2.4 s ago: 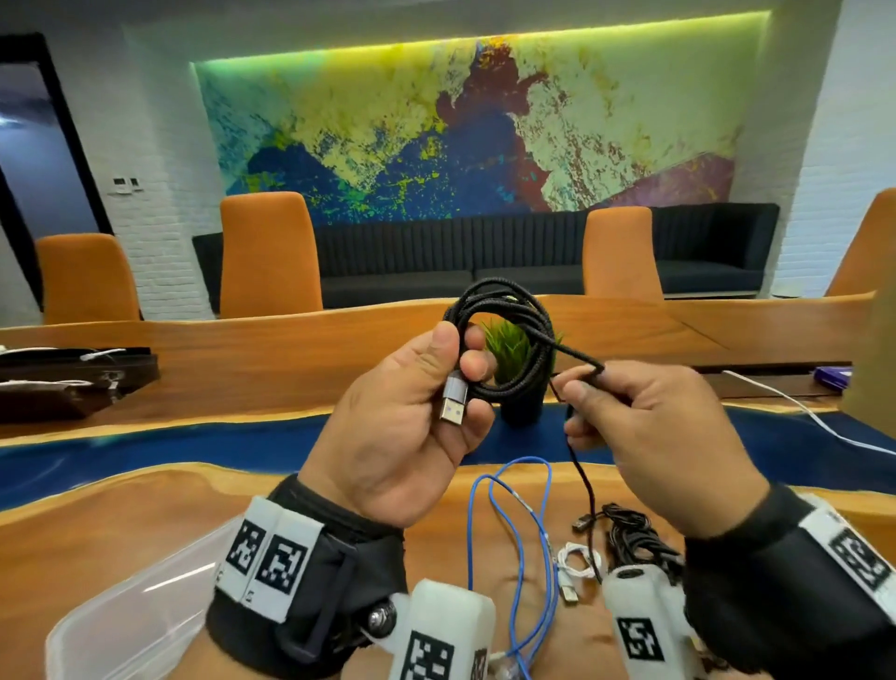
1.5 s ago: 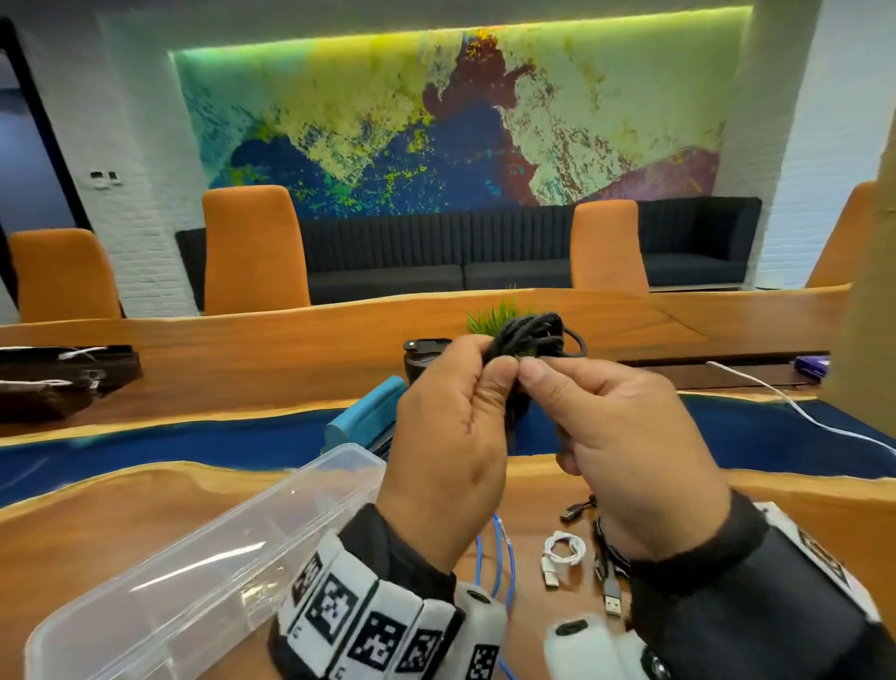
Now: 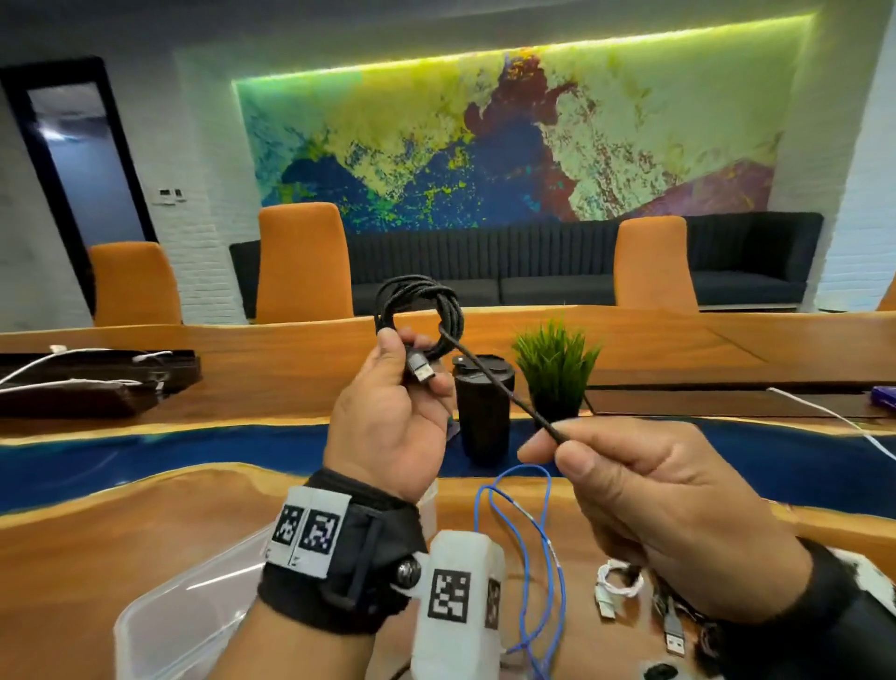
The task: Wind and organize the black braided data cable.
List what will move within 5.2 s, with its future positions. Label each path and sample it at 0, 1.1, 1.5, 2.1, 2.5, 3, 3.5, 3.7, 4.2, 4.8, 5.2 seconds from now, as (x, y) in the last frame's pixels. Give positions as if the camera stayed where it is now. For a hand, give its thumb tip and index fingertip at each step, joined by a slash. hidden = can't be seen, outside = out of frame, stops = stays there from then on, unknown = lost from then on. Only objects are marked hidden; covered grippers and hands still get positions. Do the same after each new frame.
black braided USB cable: (420, 317) (597, 386) (557, 372) (583, 391) (596, 412) (586, 449) (609, 453) (592, 447) (572, 414) (569, 407) (608, 488)
left hand: (385, 331)/(410, 332) (561, 370)/(584, 401) (541, 373)/(556, 382) (576, 403)/(593, 390) (598, 423)/(608, 402) (562, 447)/(589, 417) (600, 430)/(617, 364) (579, 423)/(587, 416) (568, 409)/(566, 393) (553, 394)/(554, 372) (618, 455)/(618, 433)
right hand: (557, 444)/(523, 462) (633, 394)/(650, 444) (629, 394)/(607, 402) (597, 411)/(577, 425) (595, 416)/(601, 440) (652, 378)/(634, 408) (609, 411)/(625, 440) (607, 436)/(625, 469) (573, 438)/(563, 446) (625, 398)/(607, 410) (631, 381)/(631, 408)

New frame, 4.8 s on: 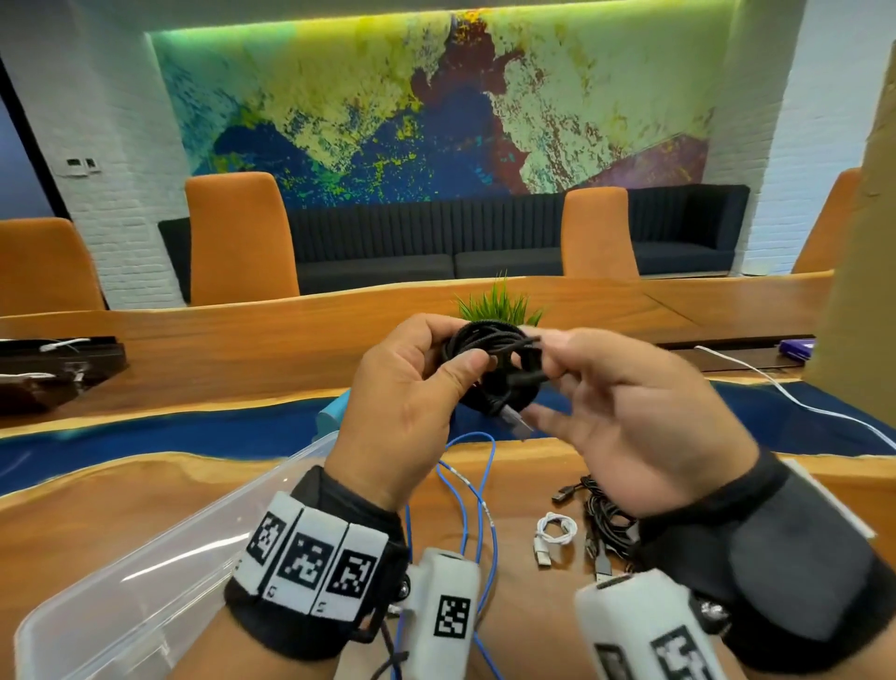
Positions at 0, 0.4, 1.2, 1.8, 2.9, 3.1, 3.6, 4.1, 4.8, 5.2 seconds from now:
black braided USB cable: (494, 366) (536, 443) (510, 408) (517, 391) (504, 381) (510, 386) (528, 412) (559, 459) (567, 453) (554, 448)
left hand: (480, 355)/(481, 333) (542, 410)/(543, 388) (497, 388)/(499, 375) (514, 383)/(479, 342) (483, 346)/(489, 346) (496, 355)/(500, 350) (502, 390)/(528, 354) (561, 418)/(576, 414) (557, 401)/(557, 407) (542, 379)/(512, 379)
right hand: (545, 352)/(530, 366) (553, 336)/(554, 363) (515, 410)/(518, 386) (526, 397)/(527, 379) (502, 400)/(531, 376) (521, 380)/(545, 391) (545, 369)/(556, 370) (570, 364)/(587, 336) (562, 352)/(552, 375) (551, 370)/(528, 362)

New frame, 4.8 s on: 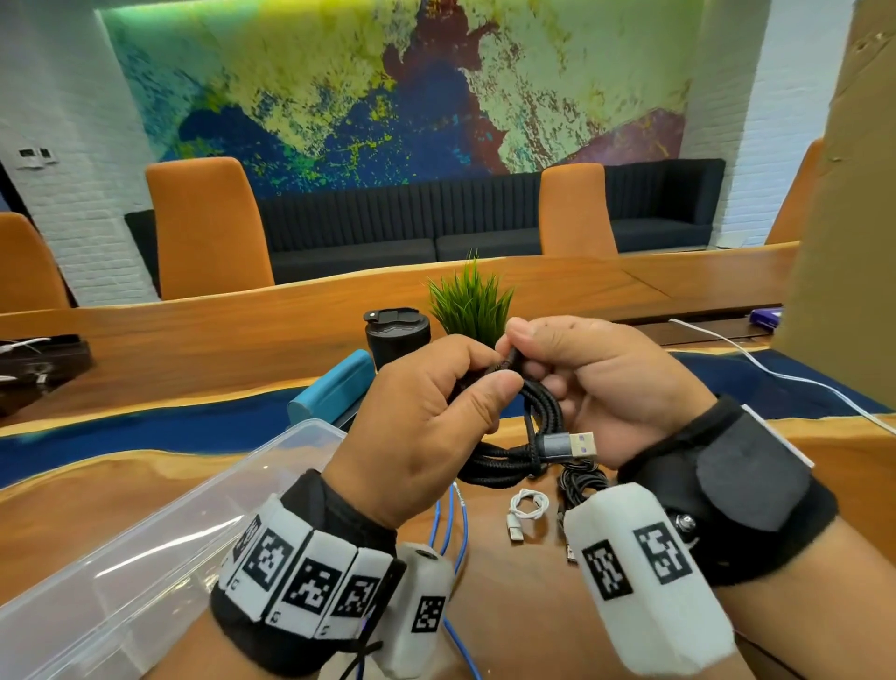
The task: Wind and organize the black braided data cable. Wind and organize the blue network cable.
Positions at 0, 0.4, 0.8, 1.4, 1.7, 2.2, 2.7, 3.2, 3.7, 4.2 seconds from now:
black braided USB cable: (514, 428) (499, 423) (528, 400) (611, 512) stops
blue network cable: (449, 540) (449, 540) (449, 540) (449, 540) (452, 577) (429, 525) (446, 435) (394, 404) (405, 250) (399, 291)
left hand: (512, 377)/(513, 383) (496, 355)/(466, 356) (432, 329)/(420, 322) (304, 289)/(311, 288) (254, 275)/(266, 281) (280, 327)/(277, 338) (260, 292)/(316, 350) (269, 132)/(334, 190) (258, 186)/(356, 289) (269, 234)/(326, 339)
right hand: (517, 326)/(508, 351) (504, 345)/(485, 339) (558, 366)/(553, 356) (532, 404)/(509, 399) (354, 542)/(306, 565) (338, 429)/(299, 435) (338, 252)/(335, 279) (279, 516)/(273, 515) (440, 58)/(423, 70) (319, 187)/(393, 203)

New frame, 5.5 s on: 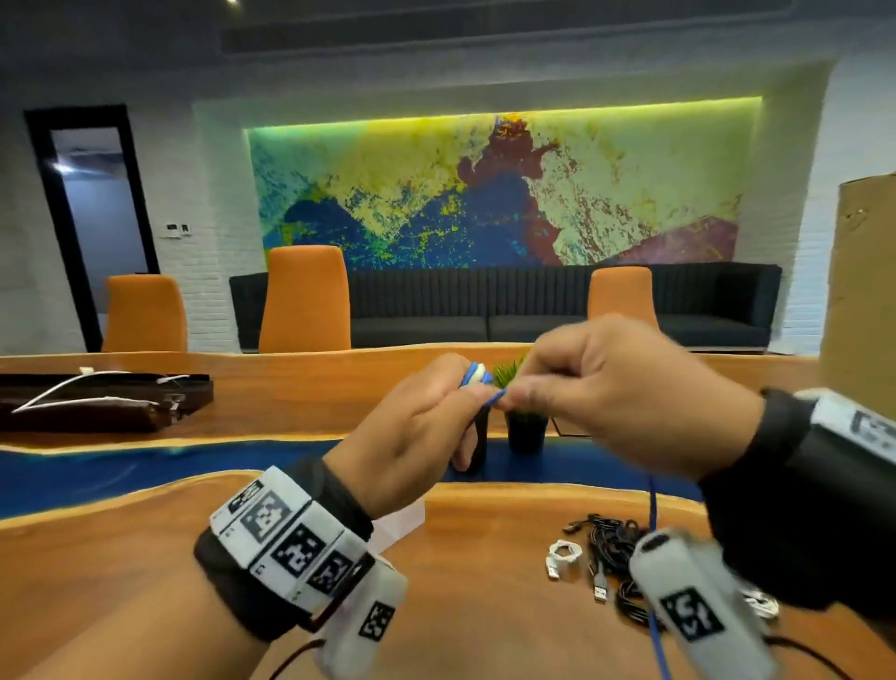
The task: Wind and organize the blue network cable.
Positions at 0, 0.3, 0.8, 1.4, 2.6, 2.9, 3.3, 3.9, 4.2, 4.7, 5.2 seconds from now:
blue network cable: (480, 386) (466, 378) (488, 401) (458, 368) (525, 418) (517, 434) (516, 434) (518, 428) (508, 424) (523, 424) (515, 431)
left hand: (487, 380)/(484, 412) (450, 331)/(466, 359) (518, 387)/(512, 405) (463, 313)/(477, 336) (509, 363)/(512, 384) (512, 390)/(516, 393) (501, 406)/(516, 395) (500, 394)/(509, 400) (487, 384)/(497, 395) (514, 411)/(521, 416) (496, 399)/(527, 419)
right hand: (503, 387)/(518, 406) (513, 389)/(498, 409) (504, 378)/(522, 395) (466, 488)/(451, 491) (522, 379)/(504, 380) (522, 390)/(505, 396) (521, 402)/(505, 411) (516, 397)/(506, 380) (520, 399)/(507, 370) (543, 390)/(525, 385) (535, 395)/(518, 387)

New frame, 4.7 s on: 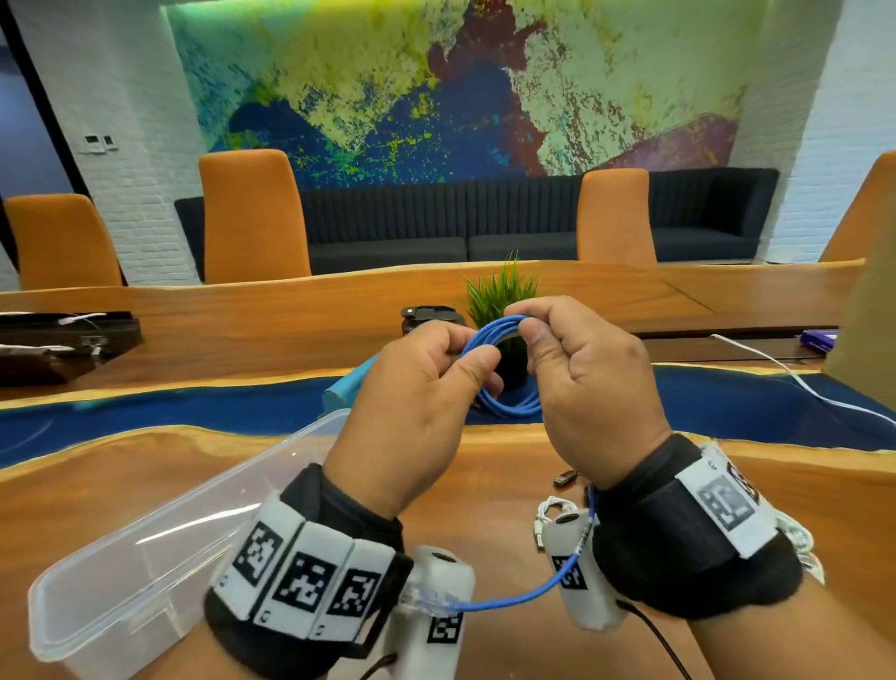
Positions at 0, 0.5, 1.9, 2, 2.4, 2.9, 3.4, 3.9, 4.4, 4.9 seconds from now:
blue network cable: (504, 367) (491, 379) (443, 328) (438, 328) (482, 350) (484, 341) (389, 294) (421, 287) (472, 316) (498, 329)
left hand: (489, 349)/(500, 355) (461, 333)/(510, 360) (393, 282)/(414, 322) (385, 281)/(408, 321) (432, 302)/(449, 348) (438, 309)/(453, 353) (337, 270)/(371, 293) (365, 273)/(399, 287) (413, 296)/(451, 308) (450, 306)/(479, 326)
right hand: (534, 316)/(506, 310) (522, 324)/(495, 312) (563, 304)/(538, 316) (568, 303)/(540, 309) (513, 337)/(479, 345) (457, 404)/(460, 369) (581, 346)/(569, 350) (560, 321)/(545, 310) (521, 336)/(512, 315) (470, 347)/(476, 360)

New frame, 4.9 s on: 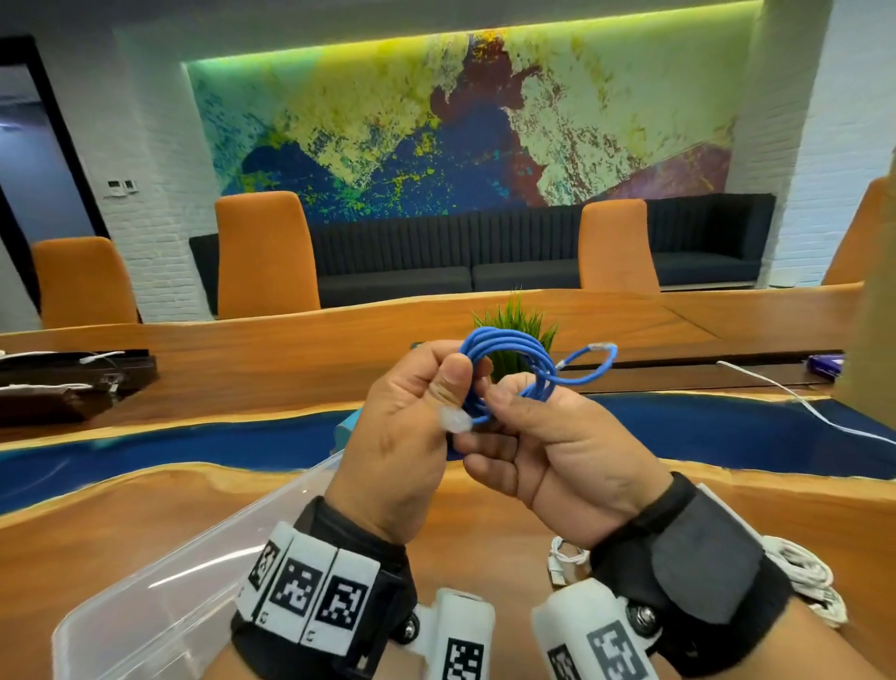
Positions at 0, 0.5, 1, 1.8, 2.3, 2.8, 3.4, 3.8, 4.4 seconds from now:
blue network cable: (507, 370) (456, 346) (508, 405) (504, 412) (506, 423) (506, 415) (492, 389) (477, 411) (506, 433)
left hand: (461, 350)/(489, 367) (397, 313)/(433, 335) (477, 350)/(509, 387) (477, 354)/(491, 402) (478, 364)/(496, 413) (484, 362)/(493, 420) (471, 363)/(473, 398) (459, 371)/(458, 416) (512, 400)/(507, 373)
right hand: (481, 388)/(487, 399) (440, 502)/(441, 506) (522, 395)/(526, 408) (535, 382)/(510, 386) (517, 400)/(507, 386) (513, 391)/(517, 396) (479, 396)/(471, 412) (487, 395)/(500, 425) (508, 410)/(496, 438)

